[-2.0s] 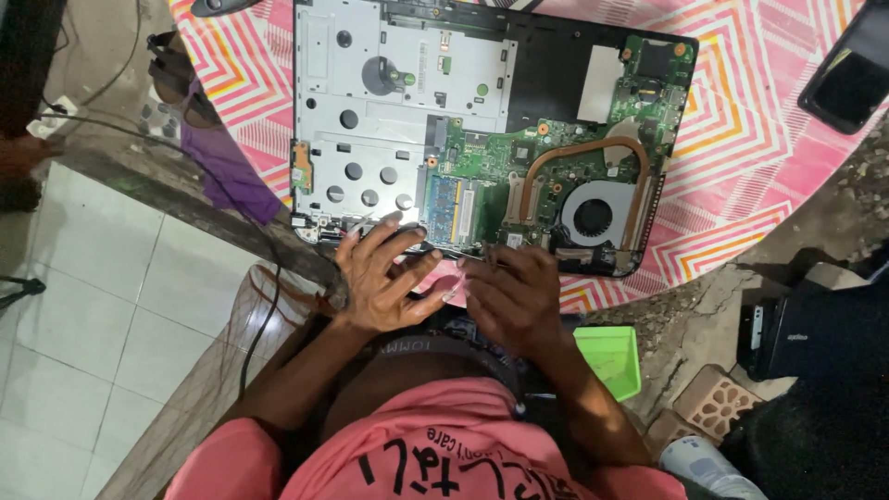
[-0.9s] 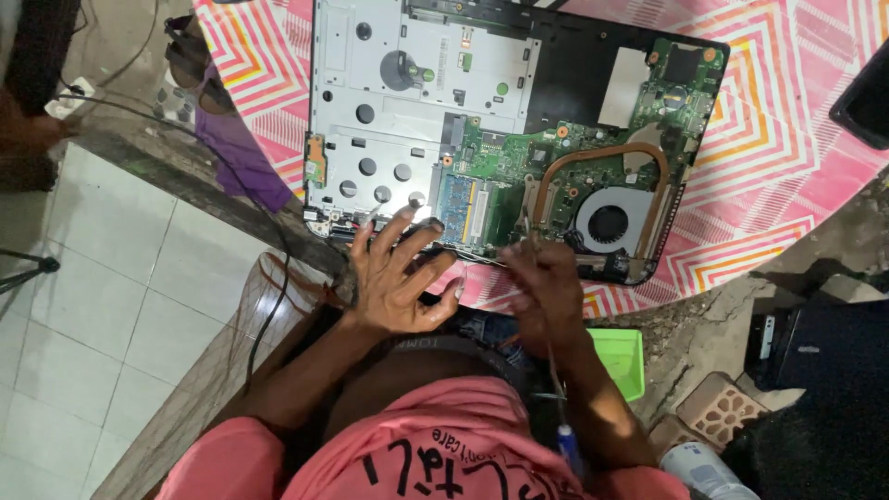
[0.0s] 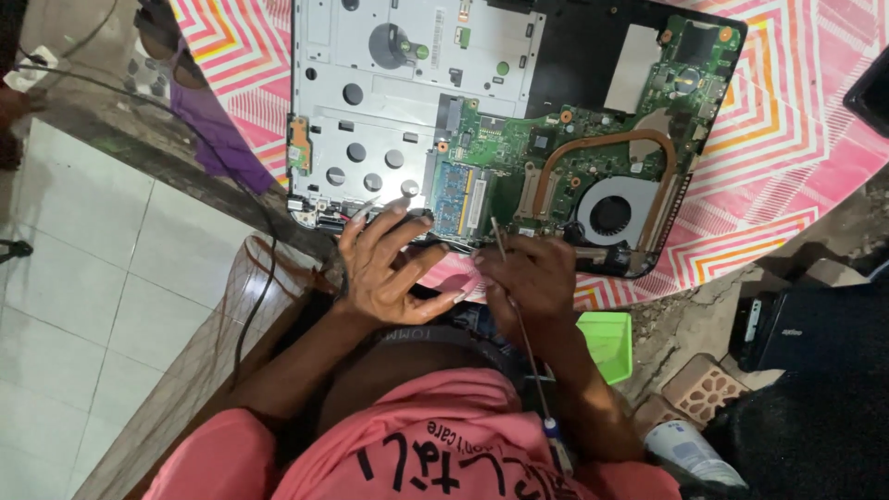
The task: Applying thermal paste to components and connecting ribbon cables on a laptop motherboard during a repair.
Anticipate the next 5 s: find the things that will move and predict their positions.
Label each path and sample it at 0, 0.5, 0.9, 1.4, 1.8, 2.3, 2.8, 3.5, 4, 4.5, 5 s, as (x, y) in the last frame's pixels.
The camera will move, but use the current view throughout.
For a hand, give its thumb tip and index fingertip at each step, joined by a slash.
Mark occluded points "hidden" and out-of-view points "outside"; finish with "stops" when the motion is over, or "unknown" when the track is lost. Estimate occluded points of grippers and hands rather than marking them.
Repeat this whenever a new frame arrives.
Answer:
long screwdriver with blue and white handle: (529, 353) (509, 348) (517, 345) (591, 373) (659, 381) (667, 372) (678, 336) (727, 315) (713, 309) (703, 306) (869, 424)
left hand: (460, 291)/(446, 253) (464, 278)/(449, 255) (468, 274)/(448, 252) (469, 275)/(446, 253) (470, 273)/(445, 255) (473, 270)/(446, 255) (472, 277)/(448, 254) (453, 274)/(433, 237) (441, 133)/(423, 63) (447, 138)/(418, 64) (431, 132)/(411, 66)
right hand: (490, 274)/(477, 264) (459, 277)/(457, 264) (469, 290)/(464, 259) (507, 274)/(499, 256) (508, 284)/(481, 287) (513, 281)/(486, 285) (564, 280)/(528, 296) (732, 212)/(743, 196) (699, 203)/(704, 193) (707, 196)/(717, 184) outside/(775, 310)

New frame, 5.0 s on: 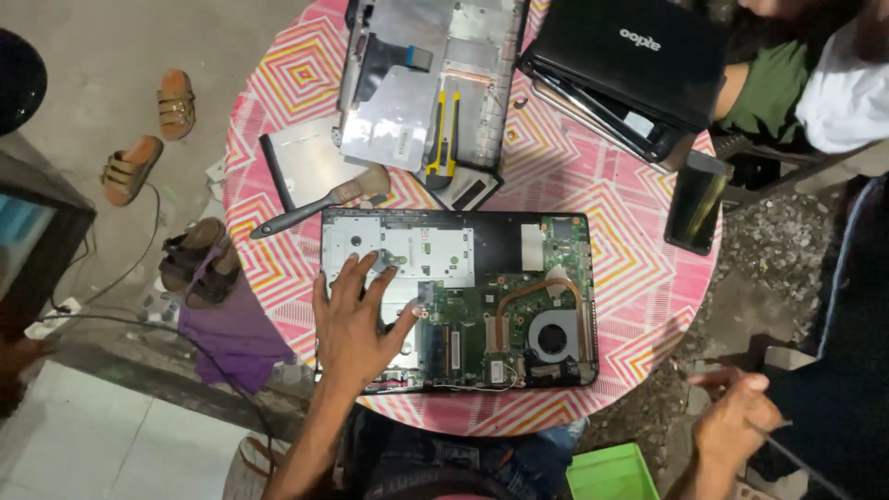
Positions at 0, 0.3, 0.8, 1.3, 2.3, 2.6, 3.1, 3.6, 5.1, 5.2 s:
long screwdriver with blue and white handle: (789, 456) (723, 310) (818, 268) (747, 305) (694, 377) (708, 401) (668, 419) (662, 421) (660, 414) (657, 409)
left hand: (415, 305)/(396, 269) (411, 304)/(392, 270) (421, 331)/(415, 300) (533, 370)/(534, 347) (427, 319)/(438, 334) (450, 329)/(459, 340) (509, 373)/(506, 374) (510, 385)/(503, 380) (499, 407)/(490, 410) (493, 404)/(485, 407)
right hand: (775, 385)/(693, 384) (689, 367)/(706, 415) (679, 326)/(652, 328) (649, 331)/(620, 325) (664, 383)/(647, 382) (650, 399)/(636, 390) (660, 427)/(647, 406) (659, 426)/(644, 404) (624, 415)/(616, 411) (620, 409)/(611, 404)

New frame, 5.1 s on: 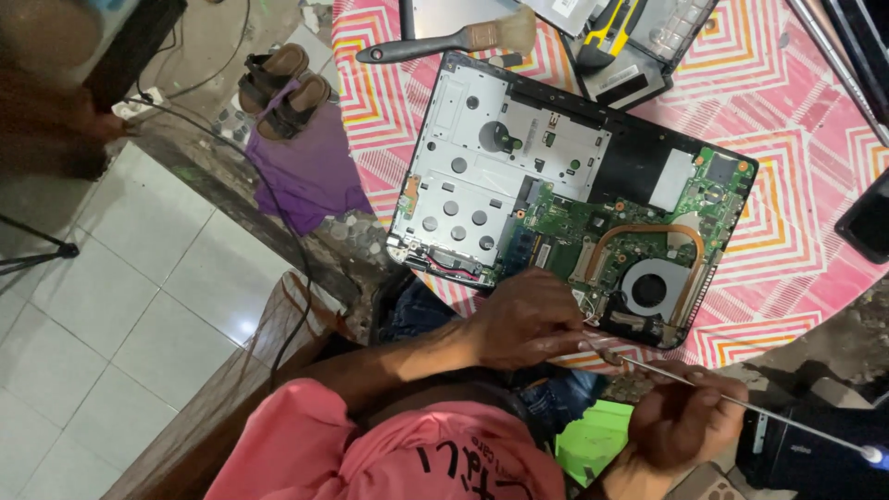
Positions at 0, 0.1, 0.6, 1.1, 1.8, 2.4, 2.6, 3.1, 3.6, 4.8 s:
long screwdriver with blue and white handle: (757, 410) (756, 404) (734, 373) (748, 392) (749, 376) (768, 387) (783, 354) (782, 304) (768, 281) (753, 265)
left hand: (588, 339)/(572, 338) (583, 334)/(569, 333) (567, 310)/(549, 316) (583, 323)/(568, 324) (597, 327)/(583, 328) (608, 335)/(597, 322) (529, 305)/(524, 292) (433, 283)/(412, 241) (431, 289)/(410, 255) (431, 293)/(410, 250)
right hand: (713, 396)/(698, 387) (710, 388)/(693, 378) (681, 357)/(662, 351) (688, 370)/(662, 364) (677, 357)/(655, 351) (675, 357)/(656, 356) (714, 367)/(692, 374) (736, 345)/(718, 382) (730, 335)/(714, 367) (706, 330)/(708, 349)

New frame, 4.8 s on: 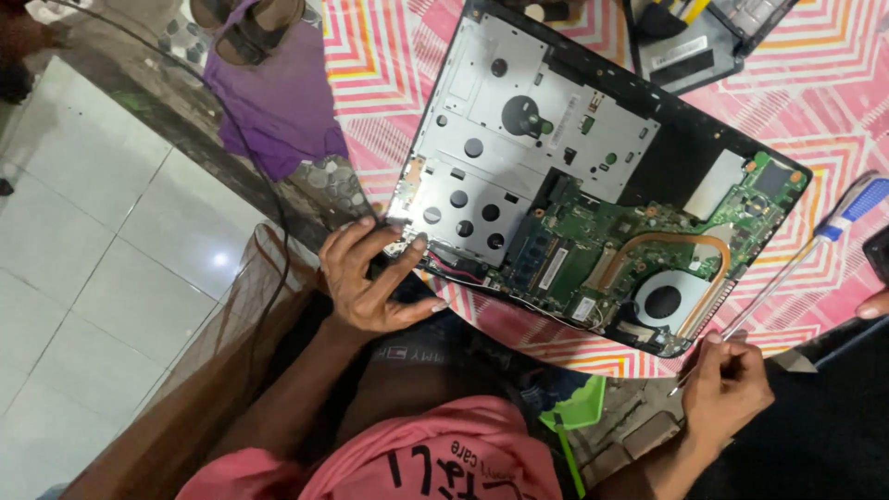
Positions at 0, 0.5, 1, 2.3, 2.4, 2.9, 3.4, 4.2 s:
long screwdriver with blue and white handle: (782, 274) (789, 269) (794, 267) (781, 278) (784, 276) (785, 279) (782, 275) (868, 329)
left hand: (445, 300)/(421, 247) (492, 336)/(478, 278) (507, 322)/(492, 283) (556, 327)/(539, 297) (555, 327)/(541, 295) (552, 318)/(537, 299) (570, 342)/(569, 294) (700, 425)/(691, 398)
right hand: (719, 335)/(717, 352) (720, 332)/(716, 351) (725, 335)/(714, 355) (716, 339)/(710, 361) (716, 339)/(710, 362) (720, 336)/(717, 361) (711, 331)/(714, 351) (682, 388)/(667, 401)

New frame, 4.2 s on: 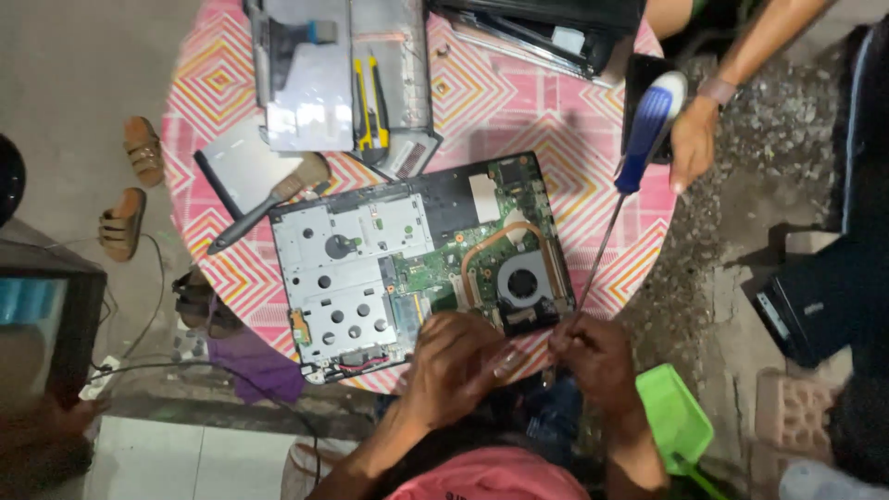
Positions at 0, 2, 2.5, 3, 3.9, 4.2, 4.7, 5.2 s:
long screwdriver with blue and white handle: (613, 222) hidden (683, 300) (684, 304) (659, 305) (694, 342) (675, 317) (664, 309)
left hand: (515, 360)/(504, 347) (514, 376)/(504, 369) (502, 343)/(494, 340) (511, 347)/(495, 339) (470, 322)/(472, 313) (498, 352)/(493, 353) (494, 362)/(487, 353) (468, 346)/(459, 349)

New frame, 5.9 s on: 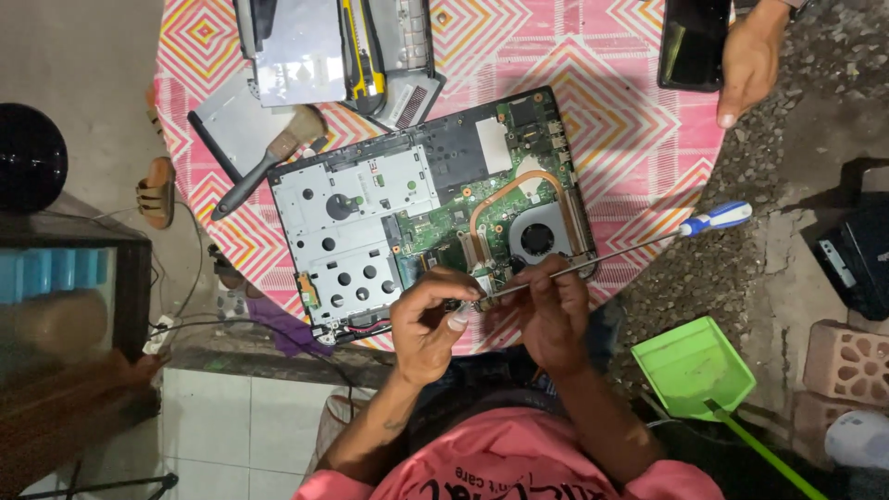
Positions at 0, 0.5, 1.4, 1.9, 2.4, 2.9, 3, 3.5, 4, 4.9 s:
long screwdriver with blue and white handle: (611, 254) (605, 257) (653, 295) (678, 311) (690, 319) (704, 325) (700, 323) (693, 316) (717, 329) (782, 283)
left hand: (461, 312)/(474, 297) (484, 309)/(473, 298) (464, 297)/(467, 298) (465, 298)/(473, 305) (428, 291)/(440, 304) (459, 296)/(471, 328) (460, 293)/(473, 327) (469, 298)/(472, 327) (479, 292)/(479, 319) (470, 296)/(465, 252)
right hand: (539, 277)/(523, 291) (532, 283)/(513, 297) (524, 308)/(503, 311) (539, 313)/(526, 312) (557, 319)/(537, 325) (567, 324)/(546, 325) (575, 321)/(553, 324) (575, 316)/(558, 320) (563, 310)/(543, 313) (608, 265)/(598, 259)

